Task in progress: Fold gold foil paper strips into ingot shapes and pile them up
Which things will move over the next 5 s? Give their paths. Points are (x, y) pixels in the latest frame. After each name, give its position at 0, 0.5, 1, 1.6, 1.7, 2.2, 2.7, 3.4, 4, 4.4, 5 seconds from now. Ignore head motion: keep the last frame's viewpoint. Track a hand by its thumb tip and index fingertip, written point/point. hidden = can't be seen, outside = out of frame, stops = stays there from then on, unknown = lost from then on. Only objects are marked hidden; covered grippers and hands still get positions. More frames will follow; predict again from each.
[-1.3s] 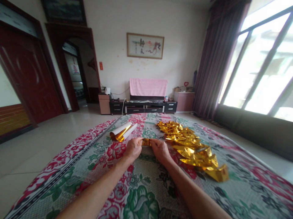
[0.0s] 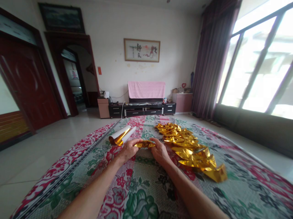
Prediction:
gold foil ingot: (145, 144) (145, 142) (145, 142) (145, 142) (145, 143) (145, 142) (146, 141) (145, 141) (146, 141) (185, 158) (197, 166)
left hand: (137, 149)/(144, 140) (138, 147)/(143, 140) (139, 144)/(143, 146) (140, 146)/(144, 144) (140, 146)/(143, 143) (136, 145)/(141, 138) (138, 144)/(140, 142) (138, 144)/(139, 143) (140, 146)/(138, 144) (168, 159)/(167, 157) (183, 169)/(189, 169)
right hand: (154, 148)/(150, 139) (153, 147)/(150, 138) (154, 145)/(154, 133) (154, 146)/(150, 140) (154, 145)/(150, 142) (155, 144)/(150, 143) (159, 148)/(158, 135) (154, 149)/(150, 151) (154, 157)/(149, 150) (208, 154)/(197, 148) (217, 167)/(210, 159)

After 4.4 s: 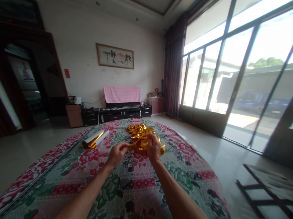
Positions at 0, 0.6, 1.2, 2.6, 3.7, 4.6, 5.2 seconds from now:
gold foil ingot: (139, 145) (147, 148) (146, 150) (140, 139) (139, 134) (139, 134) (149, 140)
left hand: (128, 148)/(129, 147) (139, 152)/(143, 151) (139, 152)/(142, 152) (133, 140)/(133, 140) (133, 139)/(134, 139) (132, 138)/(132, 139) (143, 141)/(145, 141)
right hand: (150, 139)/(146, 137) (156, 146)/(154, 143) (151, 146)/(155, 141) (142, 146)/(148, 138) (143, 137)/(147, 131) (147, 133)/(147, 128) (158, 134)/(157, 133)

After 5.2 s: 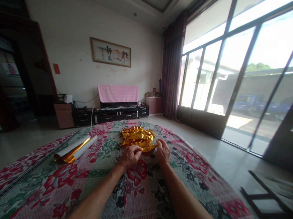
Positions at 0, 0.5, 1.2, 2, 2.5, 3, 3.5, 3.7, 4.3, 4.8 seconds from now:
white-backed gold foil sheet: hidden hidden hidden hidden hidden hidden (84, 145) (84, 145) (90, 144) (108, 149)
left hand: (140, 152)/(143, 152) (144, 151)/(146, 151) (136, 153)/(139, 147) (81, 150)/(80, 148) (78, 152)/(80, 157) (78, 153)/(80, 158) (80, 152)/(77, 158) (80, 151)/(77, 159) (95, 151)/(90, 155) (115, 166)/(115, 165)
right hand: (159, 141)/(157, 140) (160, 145)/(158, 140) (164, 142)/(161, 139) (104, 160)/(99, 159) (104, 160)/(99, 160) (104, 161)/(98, 161) (104, 162)/(99, 161) (104, 162)/(99, 160) (110, 149)/(106, 148) (113, 149)/(115, 142)

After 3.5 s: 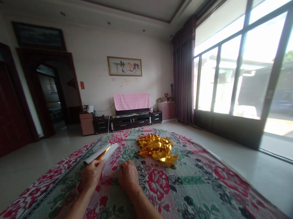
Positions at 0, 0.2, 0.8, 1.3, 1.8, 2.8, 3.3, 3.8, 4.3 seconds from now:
white-backed gold foil sheet: (106, 153) (106, 153) (112, 152) (128, 158) (125, 158) (128, 172) (127, 173) (125, 170) (124, 169)
left hand: (103, 160)/(101, 165) (104, 159)/(101, 166) (117, 160)/(112, 164) (135, 177)/(135, 175) (120, 157)/(114, 148) (119, 175)/(123, 174) (119, 182)/(122, 181) (117, 176)/(118, 179) (117, 173)/(116, 176)
right hand: (125, 171)/(120, 170) (124, 171)/(120, 169) (129, 158)/(125, 156) (132, 158)/(134, 151) (132, 153)/(129, 148) (140, 176)/(132, 172) (141, 179)/(132, 171) (136, 173)/(134, 178) (135, 167)/(136, 173)

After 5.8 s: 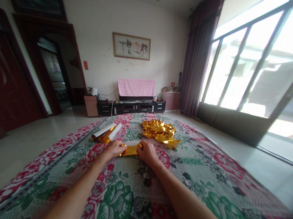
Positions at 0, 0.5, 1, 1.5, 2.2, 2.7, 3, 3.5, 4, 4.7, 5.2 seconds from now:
white-backed gold foil sheet: (131, 148) (131, 149) (130, 150) (132, 142) (132, 140) (132, 141) (133, 142) stops
left hand: (126, 147)/(123, 153) (125, 148)/(122, 153) (125, 149)/(122, 148) (127, 141)/(121, 137) (127, 140)/(128, 140) (126, 138)/(125, 140) (126, 138)/(122, 144) (126, 140)/(126, 142) stops
right hand: (141, 147)/(140, 148) (141, 146)/(140, 146) (140, 147)/(141, 146) (142, 142)/(140, 141) (141, 141)/(139, 139) (141, 140)/(140, 141) (143, 138)/(142, 143) (144, 138)/(142, 139) stops

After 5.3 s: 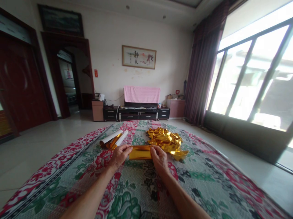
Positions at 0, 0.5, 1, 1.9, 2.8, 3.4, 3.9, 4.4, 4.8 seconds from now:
white-backed gold foil sheet: (140, 153) (140, 154) (140, 156) (141, 159) stops
left hand: (132, 148)/(133, 151) (132, 149)/(132, 153) (132, 151)/(131, 156) (131, 153)/(130, 156) (132, 153)/(132, 155) (140, 160)/(133, 156) (137, 163)/(133, 156) (129, 163)/(133, 157) (128, 161)/(133, 159)
right hand: (152, 147)/(149, 148) (152, 148)/(150, 149) (152, 151)/(149, 152) (150, 153)/(149, 157) (150, 153)/(149, 154) (145, 160)/(148, 157) (149, 162)/(148, 157) (152, 161)/(148, 157) (153, 161)/(148, 157)

